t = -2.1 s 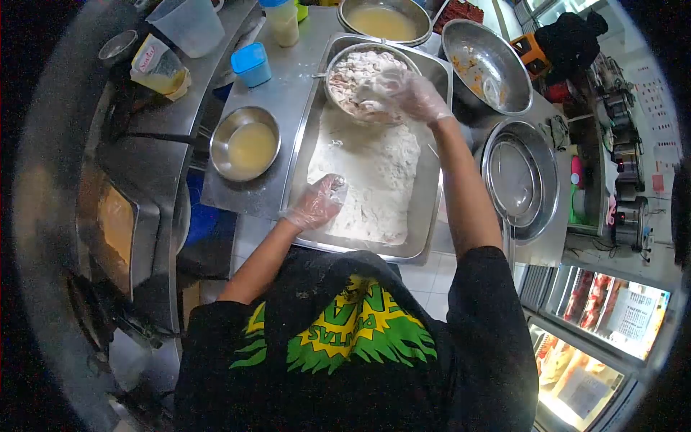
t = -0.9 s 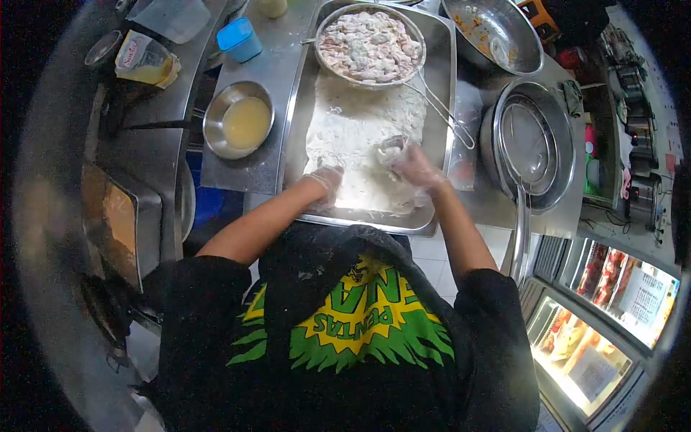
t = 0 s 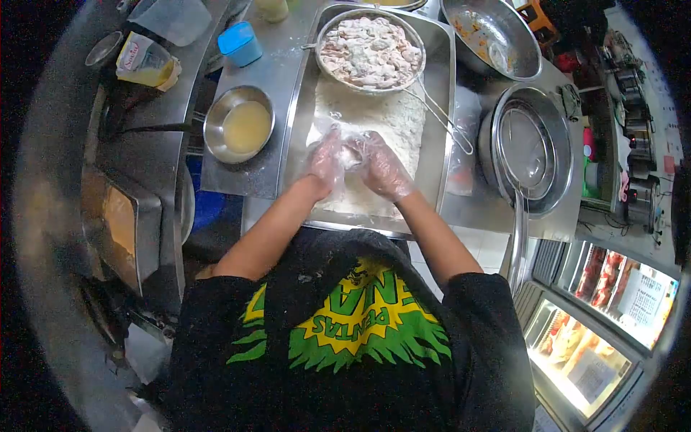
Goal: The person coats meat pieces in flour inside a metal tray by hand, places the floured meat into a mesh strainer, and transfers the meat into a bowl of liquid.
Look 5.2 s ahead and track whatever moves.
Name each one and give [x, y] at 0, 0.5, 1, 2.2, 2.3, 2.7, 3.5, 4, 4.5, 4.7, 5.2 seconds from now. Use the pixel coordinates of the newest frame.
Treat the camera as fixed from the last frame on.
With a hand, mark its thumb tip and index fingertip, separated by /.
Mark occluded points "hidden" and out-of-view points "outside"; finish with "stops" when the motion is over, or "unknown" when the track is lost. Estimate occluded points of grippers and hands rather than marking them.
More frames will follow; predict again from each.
left hand: [335, 133]/[346, 131] [351, 179]/[340, 165] [347, 191]/[340, 176] [342, 164]/[336, 150] [344, 161]/[340, 149] [342, 153]/[327, 137] [343, 138]/[354, 138] [350, 148]/[351, 140] [351, 137]/[350, 132] [354, 137]/[350, 134] [386, 71]/[383, 67]
right hand: [360, 157]/[356, 144] [386, 159]/[383, 151] [368, 50]/[370, 38] [388, 172]/[391, 160] [387, 168]/[391, 157] [383, 162]/[390, 141] [365, 158]/[363, 143] [371, 154]/[374, 142] [382, 162]/[391, 139] [395, 160]/[407, 148] [387, 163]/[392, 157]

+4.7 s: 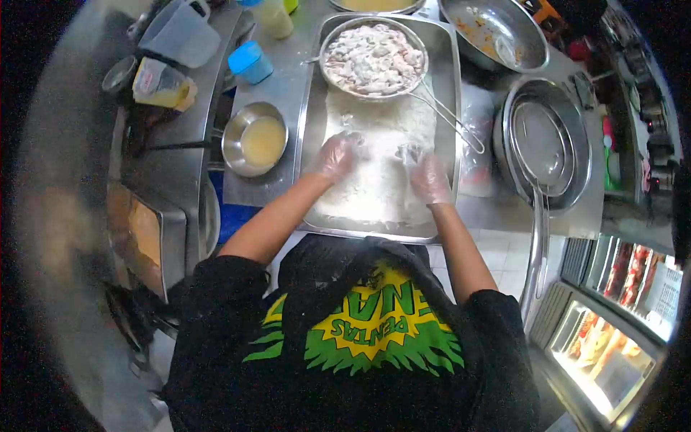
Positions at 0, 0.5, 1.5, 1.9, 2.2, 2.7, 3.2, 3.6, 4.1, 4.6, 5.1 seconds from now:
left hand: [364, 144]/[360, 143] [383, 77]/[382, 73] [355, 162]/[351, 158] [356, 135]/[373, 141] [353, 149]/[361, 142] [352, 145]/[350, 142] [361, 149]/[363, 138] [351, 134]/[358, 133] [358, 142]/[351, 135] [340, 160]/[344, 142] [351, 173]/[354, 158]
right hand: [407, 165]/[419, 152] [400, 168]/[406, 162] [361, 171]/[366, 155] [352, 167]/[361, 148] [373, 159]/[376, 149] [395, 141]/[398, 138] [393, 143]/[394, 134] [375, 147]/[374, 130] [388, 136]/[379, 130] [397, 167]/[393, 164] [380, 51]/[386, 45]

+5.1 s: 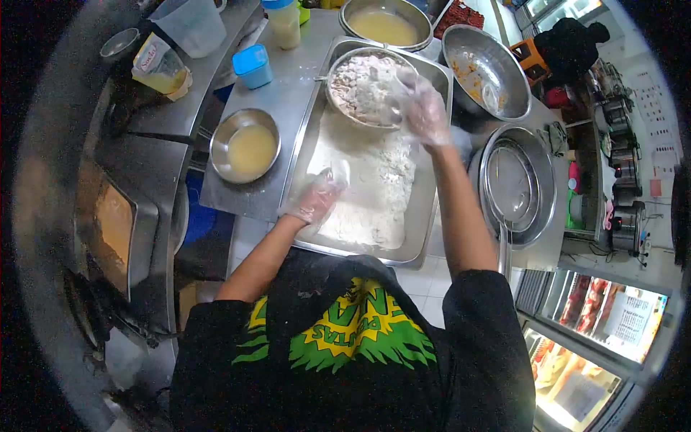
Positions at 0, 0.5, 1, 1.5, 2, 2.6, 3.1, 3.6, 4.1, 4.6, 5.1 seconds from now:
left hand: [337, 193]/[341, 180] [336, 222]/[337, 202] [327, 209]/[328, 189] [324, 217]/[325, 207] [344, 187]/[341, 177] [355, 184]/[360, 184] [346, 191]/[340, 184] [347, 188]/[341, 184] [359, 185]/[360, 184] [353, 159]/[343, 154] [329, 133]/[324, 125]
right hand: [396, 88]/[399, 82] [345, 227]/[348, 214] [365, 222]/[374, 214] [354, 222]/[355, 212] [369, 194]/[370, 178] [357, 192]/[368, 176] [392, 171]/[396, 164] [387, 171]/[385, 162] [392, 173]/[393, 164] [389, 165]/[386, 154] [378, 162]/[377, 159]

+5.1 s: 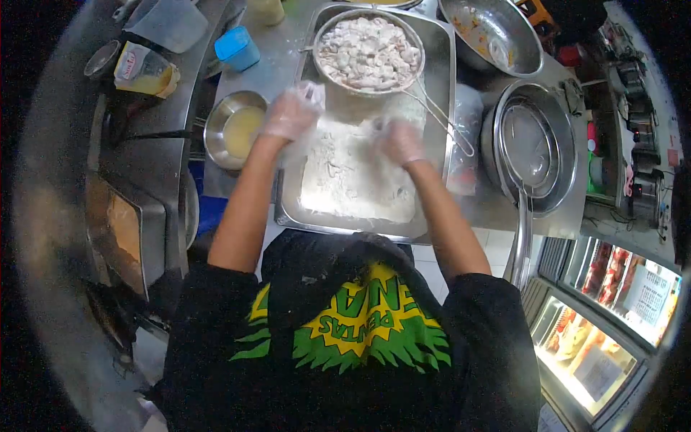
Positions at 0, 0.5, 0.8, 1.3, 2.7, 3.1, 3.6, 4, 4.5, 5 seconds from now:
mesh strainer with wire handle: [369, 52] [369, 52] [369, 52] [369, 52] [369, 52] [366, 62] [380, 93] [371, 102] [372, 110] [366, 102]
bunch of floured meat pieces: [369, 53] [369, 53] [369, 53] [369, 53] [369, 53] [366, 62] [379, 93] [370, 102] [372, 110] [366, 101]
left hand: [316, 106]/[311, 98] [327, 143]/[319, 134] [350, 146]/[345, 136] [337, 73]/[332, 64] [371, 208]/[377, 203] [368, 207]/[367, 198] [332, 187]/[336, 177] [334, 188]/[336, 171] [331, 181]/[332, 165] [312, 197]/[316, 186]
right hand: [378, 130]/[377, 126] [338, 165]/[343, 155] [355, 148]/[362, 135] [381, 144]/[379, 137] [415, 93]/[427, 80] [387, 116]/[383, 118] [391, 153]/[396, 157] [372, 166]/[371, 157] [384, 170]/[389, 158] [370, 161]/[380, 134]

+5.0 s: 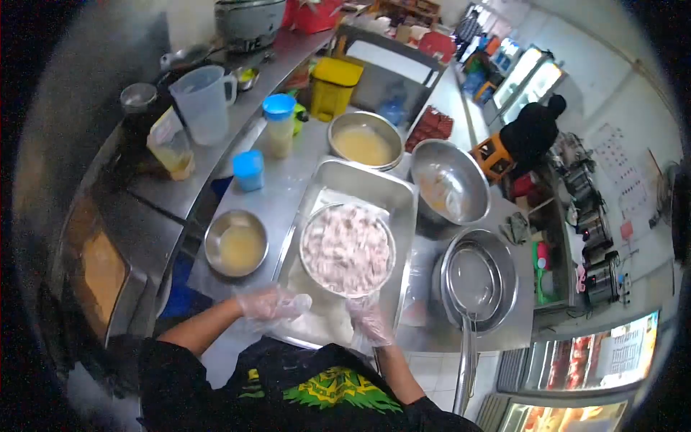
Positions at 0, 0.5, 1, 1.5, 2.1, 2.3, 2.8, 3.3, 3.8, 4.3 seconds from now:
mesh strainer with wire handle: [348, 249] [345, 255] [357, 234] [366, 231] [361, 249] [356, 254] [360, 245] [365, 251] [357, 205] [348, 201]
bunch of floured meat pieces: [348, 249] [345, 255] [357, 233] [366, 231] [364, 249] [359, 254] [361, 246] [365, 251] [357, 206] [348, 201]
left hand: [304, 310]/[304, 305] [321, 315]/[325, 305] [320, 315]/[321, 295] [336, 303]/[335, 300] [329, 267]/[334, 253] [344, 247]/[345, 238] [297, 249]/[294, 247] [317, 288]/[309, 278] [317, 304]/[314, 291] [314, 299]/[311, 289]
right hand: [345, 293]/[353, 274] [351, 301]/[352, 289] [356, 275]/[356, 279] [363, 283]/[365, 278] [358, 298]/[360, 301] [352, 299]/[353, 297] [351, 293]/[358, 278] [356, 295]/[362, 282] [369, 249]/[369, 244] [373, 240]/[373, 234]

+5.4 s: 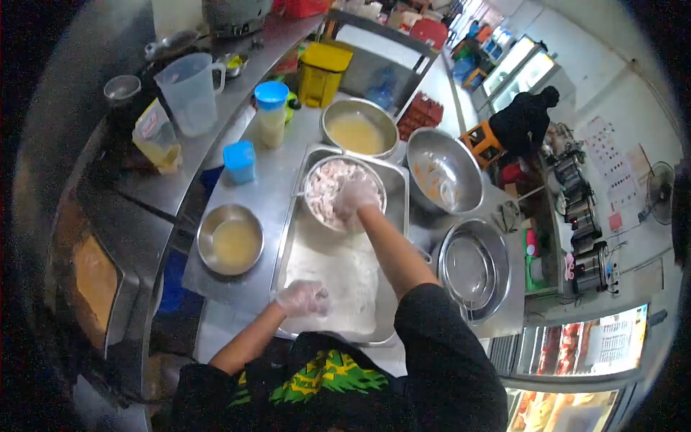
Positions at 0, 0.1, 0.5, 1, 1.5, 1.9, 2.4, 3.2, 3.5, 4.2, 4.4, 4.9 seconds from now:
right hand: [343, 200]/[348, 184] [341, 193]/[347, 179] [335, 205]/[339, 178] [326, 201]/[336, 174] [333, 201]/[338, 173] [332, 205]/[338, 175] [339, 189]/[345, 166] [328, 199]/[327, 167] [332, 206]/[330, 178] [359, 154]/[354, 151] [357, 166]/[351, 152] [368, 155]/[362, 132]

